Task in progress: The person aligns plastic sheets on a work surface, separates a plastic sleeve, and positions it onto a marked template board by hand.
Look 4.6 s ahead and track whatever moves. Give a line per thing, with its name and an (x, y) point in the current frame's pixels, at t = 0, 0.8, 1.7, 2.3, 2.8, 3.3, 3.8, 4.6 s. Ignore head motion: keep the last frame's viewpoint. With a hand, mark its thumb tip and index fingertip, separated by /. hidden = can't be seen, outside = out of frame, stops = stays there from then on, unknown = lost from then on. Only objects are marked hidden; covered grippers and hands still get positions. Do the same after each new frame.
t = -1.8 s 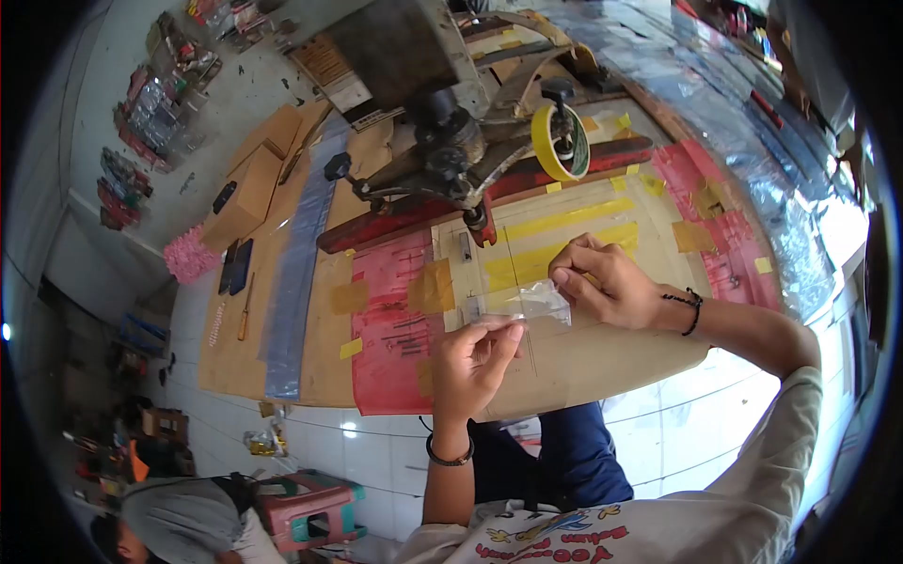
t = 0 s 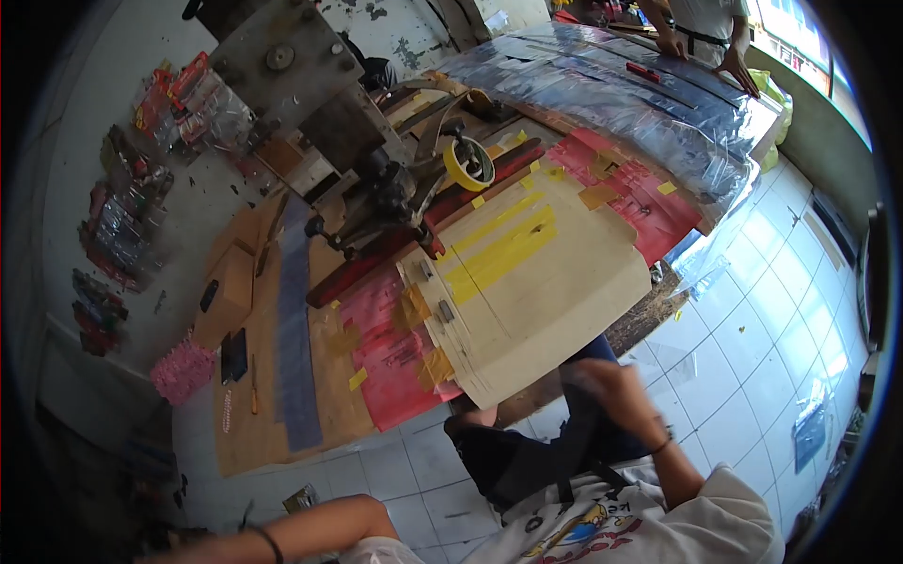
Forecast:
clear plastic sleeve: hidden (496, 293) (475, 253) (471, 265) (472, 262) (466, 270) stops

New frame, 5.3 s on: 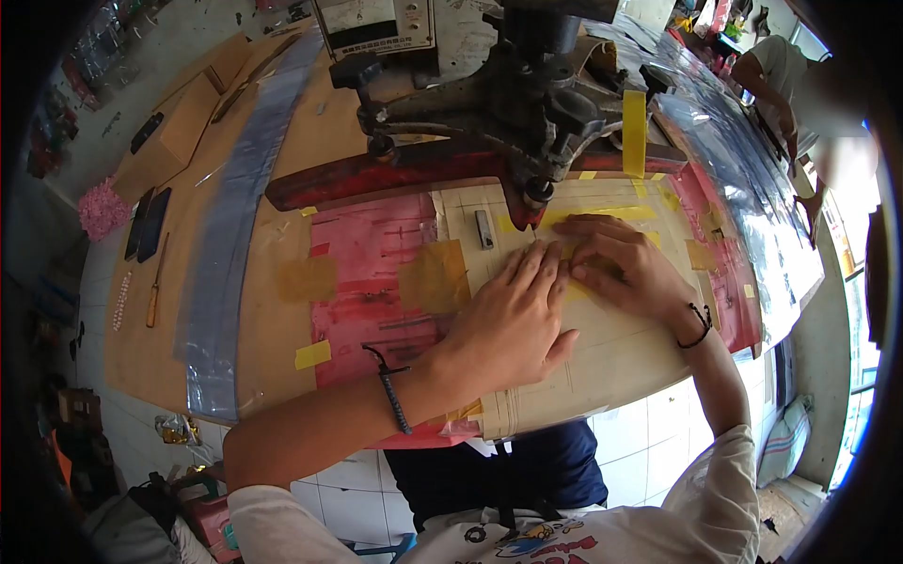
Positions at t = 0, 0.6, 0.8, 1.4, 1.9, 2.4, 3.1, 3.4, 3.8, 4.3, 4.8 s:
clear plastic sleeve: (557, 261) (549, 264) (551, 266) (547, 263) (549, 259) (539, 266) (541, 268) (540, 270) (541, 272) (550, 268) (545, 278)
left hand: (571, 332)/(559, 265) (553, 314)/(543, 255) (539, 310)/(537, 252) (536, 308)/(534, 249) (570, 323)/(523, 247) (573, 320)/(513, 241) (570, 319)/(516, 246) (569, 320)/(518, 246) (562, 316)/(515, 248) (544, 317)/(528, 299) (537, 308)/(520, 288)
right hand: (577, 275)/(579, 260) (577, 280)/(569, 259) (579, 275)/(573, 260) (581, 268)/(577, 258) (585, 270)/(581, 258) (566, 290)/(551, 249) (570, 290)/(555, 260) (572, 289)/(556, 262) (572, 291)/(557, 265) (571, 289)/(560, 266) (572, 291)/(562, 274)

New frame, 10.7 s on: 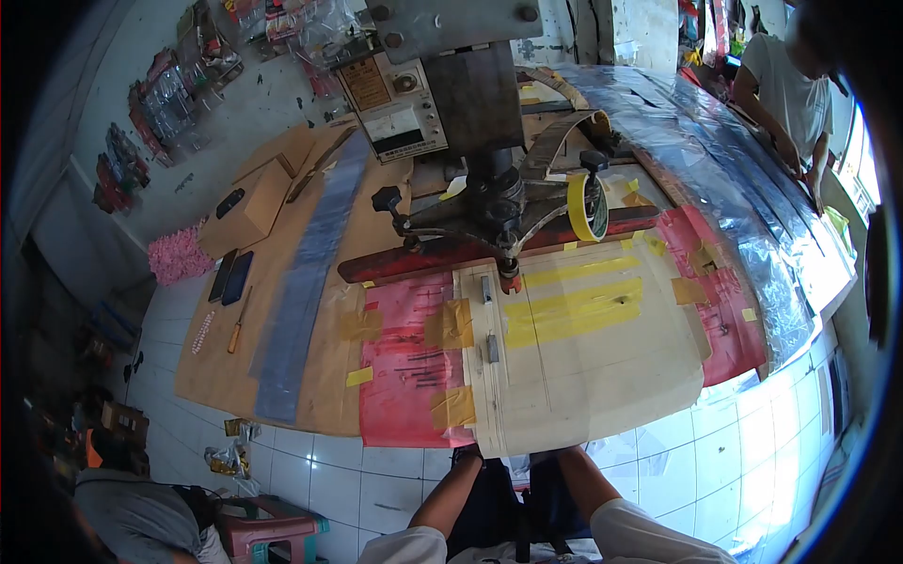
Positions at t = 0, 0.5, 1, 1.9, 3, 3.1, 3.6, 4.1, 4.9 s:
clear plastic sleeve: hidden hidden hidden (612, 423) (592, 484) (623, 498) (681, 420) (597, 360) (562, 310)
left hand: (511, 424)/(497, 413) (501, 420)/(496, 407) (512, 495)/(558, 446) (511, 356)/(508, 343) (550, 466)/(579, 437) (566, 511)/(594, 468) (556, 481)/(566, 452) (556, 497)/(529, 444) (544, 324)/(541, 278)

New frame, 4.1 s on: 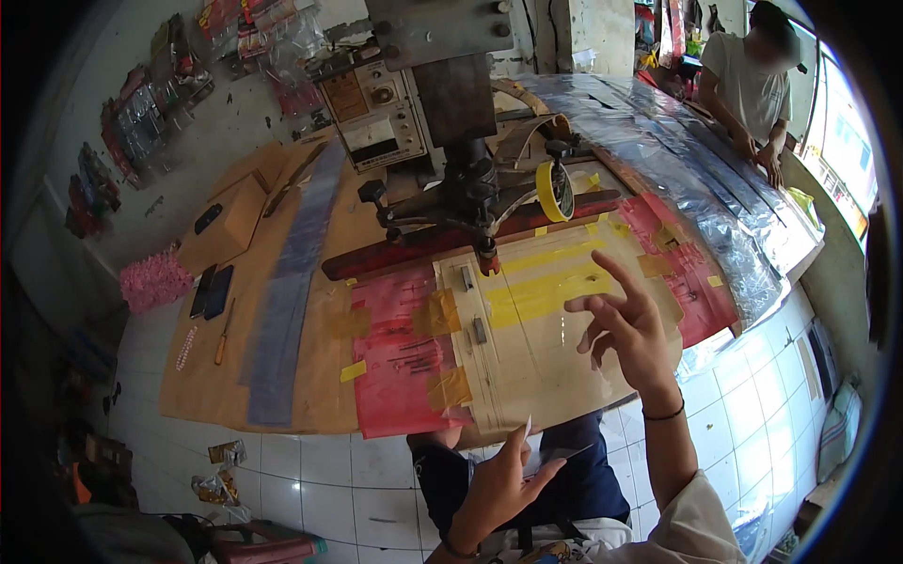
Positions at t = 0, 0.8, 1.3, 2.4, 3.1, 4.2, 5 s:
clear plastic sleeve: (578, 321) (541, 283) (548, 282) (523, 308) (518, 317) stops
left hand: (559, 466)/(524, 418) (527, 295)/(519, 258) (531, 303)/(520, 260) (549, 361)/(535, 315) (523, 339)/(508, 313) (521, 354)/(497, 327) (532, 361)/(507, 326)
right hand: (594, 299)/(590, 258) (562, 275)/(545, 262) (568, 272)/(556, 259) (544, 296)/(537, 276) (549, 326)/(538, 292) (522, 314)/(514, 281) (531, 322)/(526, 305)

